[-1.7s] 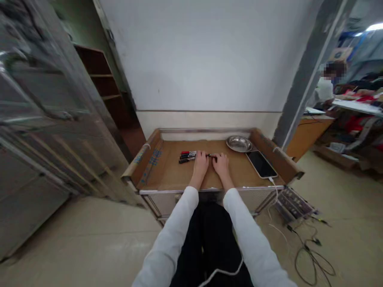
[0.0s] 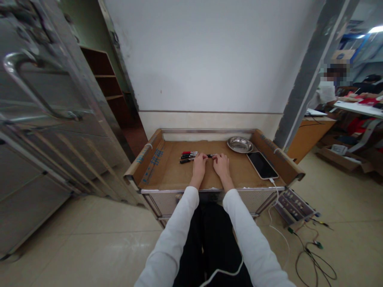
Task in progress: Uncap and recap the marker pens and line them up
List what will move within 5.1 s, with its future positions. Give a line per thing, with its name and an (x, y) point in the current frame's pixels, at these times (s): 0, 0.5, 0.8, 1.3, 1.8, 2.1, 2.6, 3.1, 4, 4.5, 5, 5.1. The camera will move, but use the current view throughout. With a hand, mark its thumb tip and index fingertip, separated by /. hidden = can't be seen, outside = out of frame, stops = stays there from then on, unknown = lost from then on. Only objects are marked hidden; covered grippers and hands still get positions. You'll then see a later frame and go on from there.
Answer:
black-capped marker pen: (187, 161) (187, 161) (187, 161) (187, 161) (187, 161) (186, 161) (207, 157) (209, 156) (209, 156) (209, 157) (212, 158) (212, 158)
left hand: (206, 158)/(207, 159) (207, 158)/(205, 158) (206, 157)/(207, 158) (206, 159)/(207, 159) (202, 158)/(205, 156) (195, 159)/(194, 157) (209, 159)/(207, 150) (210, 155)/(204, 149) (206, 156)/(205, 154) (205, 159)/(207, 157) (208, 161)/(211, 161) (209, 161)/(211, 162)

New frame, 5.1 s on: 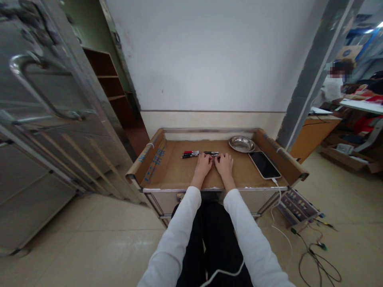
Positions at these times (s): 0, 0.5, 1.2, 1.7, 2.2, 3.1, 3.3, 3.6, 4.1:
black-capped marker pen: (190, 157) (190, 157) (190, 157) (190, 157) (189, 157) (193, 156) (196, 156) (200, 157) (210, 155)
left hand: (210, 160)/(213, 161) (207, 158)/(209, 158) (207, 158)/(207, 158) (205, 159)/(206, 158) (199, 159)/(193, 155) (199, 159)/(195, 155) (200, 159)/(195, 155) (199, 159)/(195, 156) (205, 155)/(204, 154)

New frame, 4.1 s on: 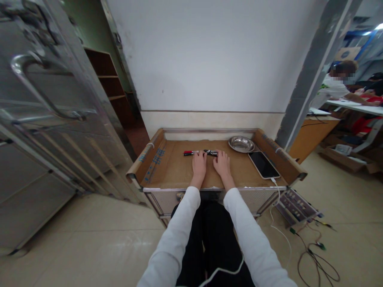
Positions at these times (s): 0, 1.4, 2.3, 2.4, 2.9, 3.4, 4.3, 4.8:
left hand: (205, 154)/(204, 154) (198, 151)/(197, 147) (205, 159)/(207, 158) (205, 159)/(206, 158) (205, 158)/(208, 156) (206, 158)/(208, 158) (205, 157)/(207, 158) (199, 158)/(194, 152)
right hand: (217, 158)/(216, 152) (212, 158)/(210, 158) (218, 154)/(216, 155) (217, 155)/(215, 156) (212, 159)/(211, 158) (214, 159)/(212, 157) (218, 159)/(215, 158) (219, 160)/(215, 158)

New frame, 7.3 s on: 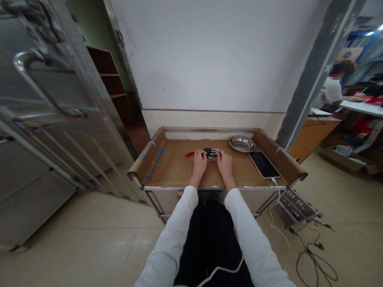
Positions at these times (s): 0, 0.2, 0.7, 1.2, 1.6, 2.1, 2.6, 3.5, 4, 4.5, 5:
red-capped marker pen: (193, 153) (193, 153) (193, 153) (193, 153) (193, 153) (193, 153) (193, 153) (210, 153) (208, 153) (209, 156) (212, 155)
left hand: (203, 154)/(206, 154) (208, 157)/(209, 157) (206, 156)/(208, 157) (209, 156)/(208, 157) (207, 160)/(207, 157) (204, 157)/(205, 155) (197, 158)/(195, 153) (208, 154)/(211, 152) (206, 152)/(199, 144) (200, 150)/(196, 145) (205, 153)/(207, 153)
right hand: (217, 152)/(216, 153) (219, 152)/(218, 153) (213, 156)/(212, 156) (213, 158)/(211, 157) (214, 158)/(211, 156) (219, 158)/(215, 158) (216, 160)/(211, 160) (216, 154)/(215, 147) (211, 157)/(210, 156) (211, 158)/(209, 157) (215, 154)/(214, 155)

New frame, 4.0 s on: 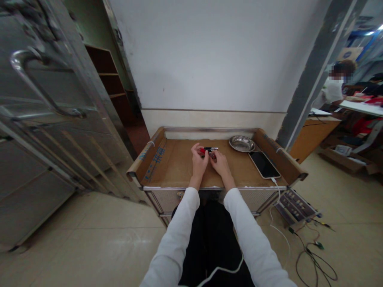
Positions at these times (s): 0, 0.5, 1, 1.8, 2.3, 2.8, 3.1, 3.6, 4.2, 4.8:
left hand: (205, 152)/(199, 144) (200, 150)/(195, 145) (205, 153)/(207, 153) (206, 159)/(207, 158) (204, 157)/(206, 156) (207, 159)/(208, 158) (204, 159)/(204, 158) (199, 159)/(198, 151) stops
right hand: (211, 157)/(210, 156) (210, 158)/(209, 157) (215, 154)/(214, 155) (217, 155)/(216, 155) (213, 160)/(211, 156) (215, 159)/(210, 157) (217, 158)/(214, 155) (221, 159)/(220, 152) stops

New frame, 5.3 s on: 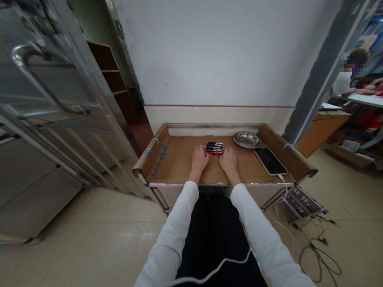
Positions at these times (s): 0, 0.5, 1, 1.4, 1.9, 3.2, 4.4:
red-capped marker pen: (214, 154) (215, 153) (216, 153) (214, 151) (215, 150) (216, 151) (196, 148)
left hand: (204, 153)/(205, 150) (209, 156)/(210, 154) (212, 155)/(213, 155) (212, 151)/(213, 148) (211, 152)/(214, 146) (213, 153)/(214, 151) (199, 152)/(200, 146)
right hand: (224, 155)/(222, 151) (220, 156)/(218, 154) (222, 154)/(223, 154) (219, 151)/(218, 150) (216, 153)/(213, 152) (225, 150)/(220, 148) (221, 155)/(217, 153)

